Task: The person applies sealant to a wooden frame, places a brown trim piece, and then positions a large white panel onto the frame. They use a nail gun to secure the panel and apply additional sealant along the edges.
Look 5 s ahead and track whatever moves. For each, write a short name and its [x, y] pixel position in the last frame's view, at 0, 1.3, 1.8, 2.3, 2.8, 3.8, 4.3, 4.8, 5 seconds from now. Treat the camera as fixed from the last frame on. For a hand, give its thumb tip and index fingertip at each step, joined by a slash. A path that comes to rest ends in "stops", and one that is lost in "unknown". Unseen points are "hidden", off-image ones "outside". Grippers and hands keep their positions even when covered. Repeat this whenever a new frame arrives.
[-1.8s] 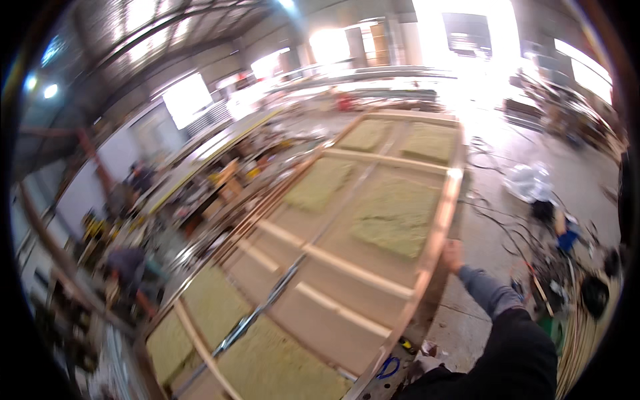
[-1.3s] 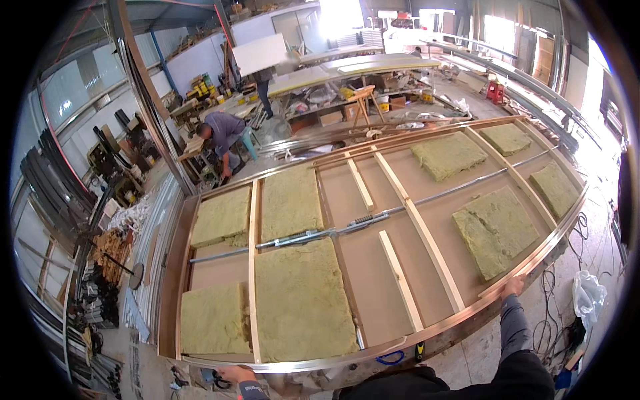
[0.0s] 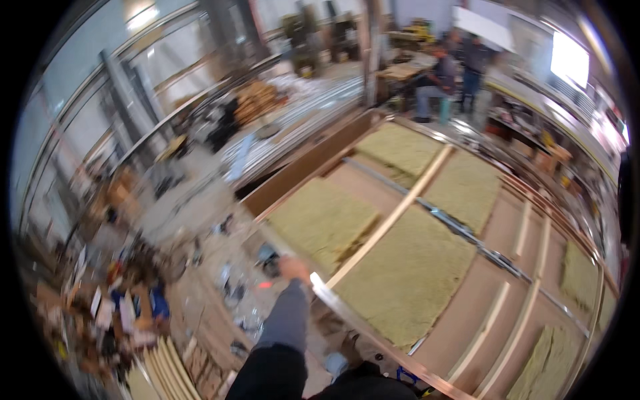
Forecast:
left hand: [297, 267]/[291, 265] [276, 252]/[279, 256] [295, 269]/[284, 256] [300, 262]/[296, 259] [290, 271]/[290, 268] [296, 270]/[290, 265] [256, 266]/[261, 269] [256, 267]/[255, 267] [247, 258]/[253, 263]

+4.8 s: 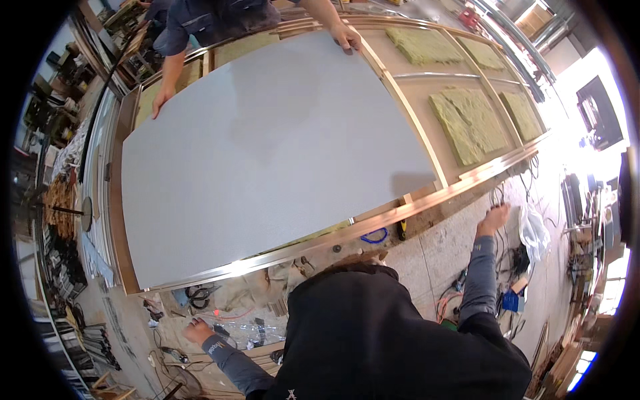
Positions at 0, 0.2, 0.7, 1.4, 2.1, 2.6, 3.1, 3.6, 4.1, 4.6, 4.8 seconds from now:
large light-gray panel: [275, 155] [275, 155] [275, 155] [275, 155] [275, 155] [268, 178] stops
left hand: [189, 309]/[190, 309] [177, 313]/[185, 310] [192, 325]/[198, 315] [190, 309]/[197, 304] [185, 298]/[192, 299] [170, 295]/[183, 288] [185, 277]/[189, 274] [186, 278]/[191, 277] [188, 281]/[191, 279] [208, 278]/[207, 279] [209, 276]/[207, 278]
right hand: [496, 202]/[495, 203] [504, 190]/[496, 187] [492, 188]/[484, 188] [493, 207]/[484, 204] [487, 209]/[481, 206] [436, 164]/[429, 168] [392, 166]/[391, 166] [391, 168]/[394, 175] [392, 165]/[395, 173] [381, 144]/[383, 143] [378, 144]/[381, 143]

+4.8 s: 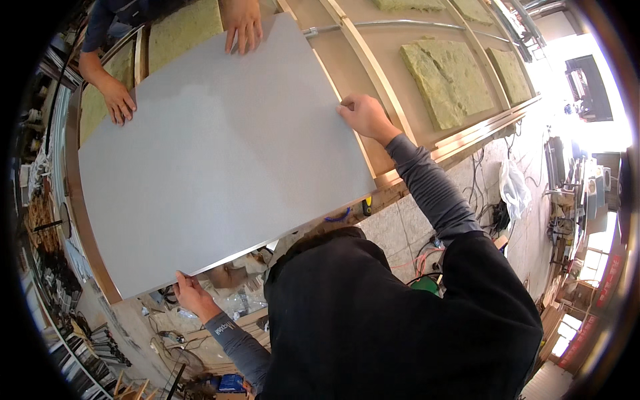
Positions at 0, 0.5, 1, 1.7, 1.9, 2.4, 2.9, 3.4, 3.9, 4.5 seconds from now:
large light-gray panel: [222, 155] [231, 156] [240, 137] [217, 168] [216, 162] [218, 170] [242, 144] [274, 115] [209, 157] [185, 190]
left hand: [176, 273]/[176, 274] [270, 236]/[263, 235] [272, 240]/[266, 241] [279, 235]/[274, 235] [269, 232]/[270, 231] [265, 243]/[271, 243] [257, 244]/[258, 242] [251, 249]/[255, 247] [195, 286]/[188, 290] [143, 295]/[138, 296]
right hand: [340, 110]/[344, 108] [297, 119]/[300, 94] [293, 155]/[291, 122] [312, 99]/[315, 72] [305, 48]/[310, 37] [318, 53]/[321, 40] [324, 116]/[320, 91] [330, 131]/[317, 112] [343, 125]/[331, 103] [361, 106]/[367, 98]

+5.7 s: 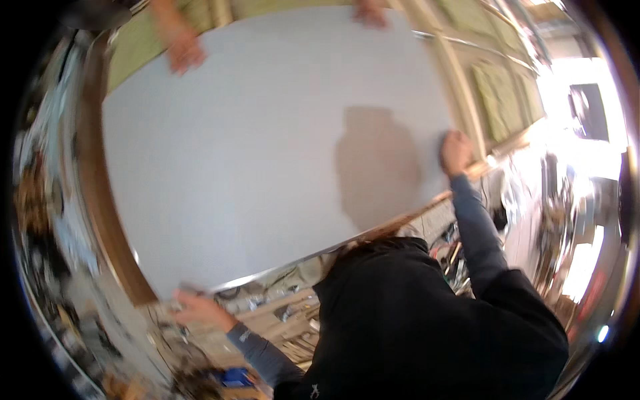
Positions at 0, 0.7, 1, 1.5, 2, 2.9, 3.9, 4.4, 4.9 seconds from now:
large light-gray panel: [275, 145] [333, 117] stops
left hand: [174, 291]/[170, 296] [174, 273]/[158, 283] [346, 222]/[325, 199] [361, 228]/[341, 202] [272, 217]/[238, 210] [321, 178]/[292, 157] [366, 287]/[360, 272] [443, 257]/[435, 248] [466, 236]/[466, 223]
right hand: [452, 137]/[453, 139] [463, 141]/[456, 145] [460, 158]/[458, 159] [464, 158]/[459, 157] [475, 139]/[474, 138] [450, 18]/[444, 13] [409, 297]/[405, 298] [423, 299]/[419, 300] [450, 238]/[444, 237]

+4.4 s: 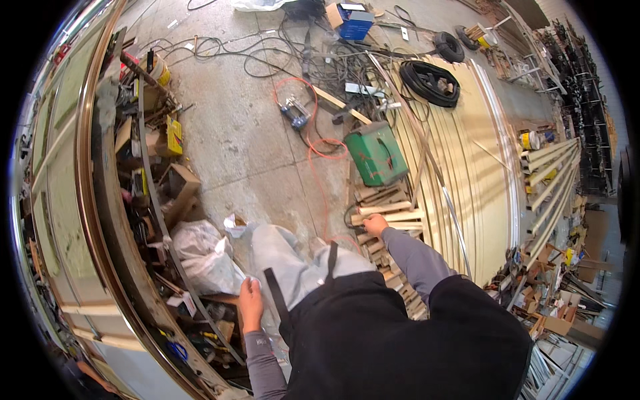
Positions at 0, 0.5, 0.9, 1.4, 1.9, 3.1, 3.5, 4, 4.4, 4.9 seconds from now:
blue pneumatic nail gun: [294, 114] [294, 114] [302, 126] [351, 81] [279, 74] [135, 299] [134, 306] [127, 344] [118, 363] [124, 386]
left hand: [256, 282]/[249, 278] [270, 150]/[255, 140] [261, 120]/[253, 119] [273, 154]/[268, 159] [271, 276]/[276, 275] outside outside outside outside outside
right hand: [361, 221]/[363, 224] [296, 135]/[294, 143] [301, 125]/[296, 126] [344, 89]/[353, 87] [267, 90]/[271, 87] [125, 324]/[131, 318] [126, 336]/[131, 330] [132, 378]/[132, 370] [128, 393]/[128, 383] outside

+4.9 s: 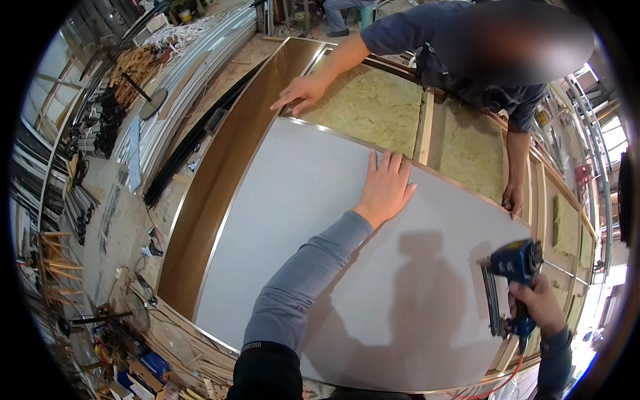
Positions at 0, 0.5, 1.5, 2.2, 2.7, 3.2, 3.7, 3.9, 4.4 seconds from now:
blue pneumatic nail gun: [514, 280] [499, 242] [472, 179] [466, 171] [474, 176] [479, 183] [480, 188] [482, 193] [483, 196]
left hand: [413, 187]/[406, 164] [412, 180]/[403, 159] [401, 159]/[386, 158] [406, 159]/[388, 159] [405, 149]/[389, 152] [407, 126]/[395, 118] [410, 130]/[398, 123] stops
right hand: [513, 286]/[514, 293] [496, 247]/[500, 256] [464, 178]/[469, 192] [462, 173]/[468, 184] [473, 178]/[475, 183] [476, 187]/[477, 189] [477, 194]/[480, 194] [479, 200]/[482, 198] [480, 203]/[482, 199]

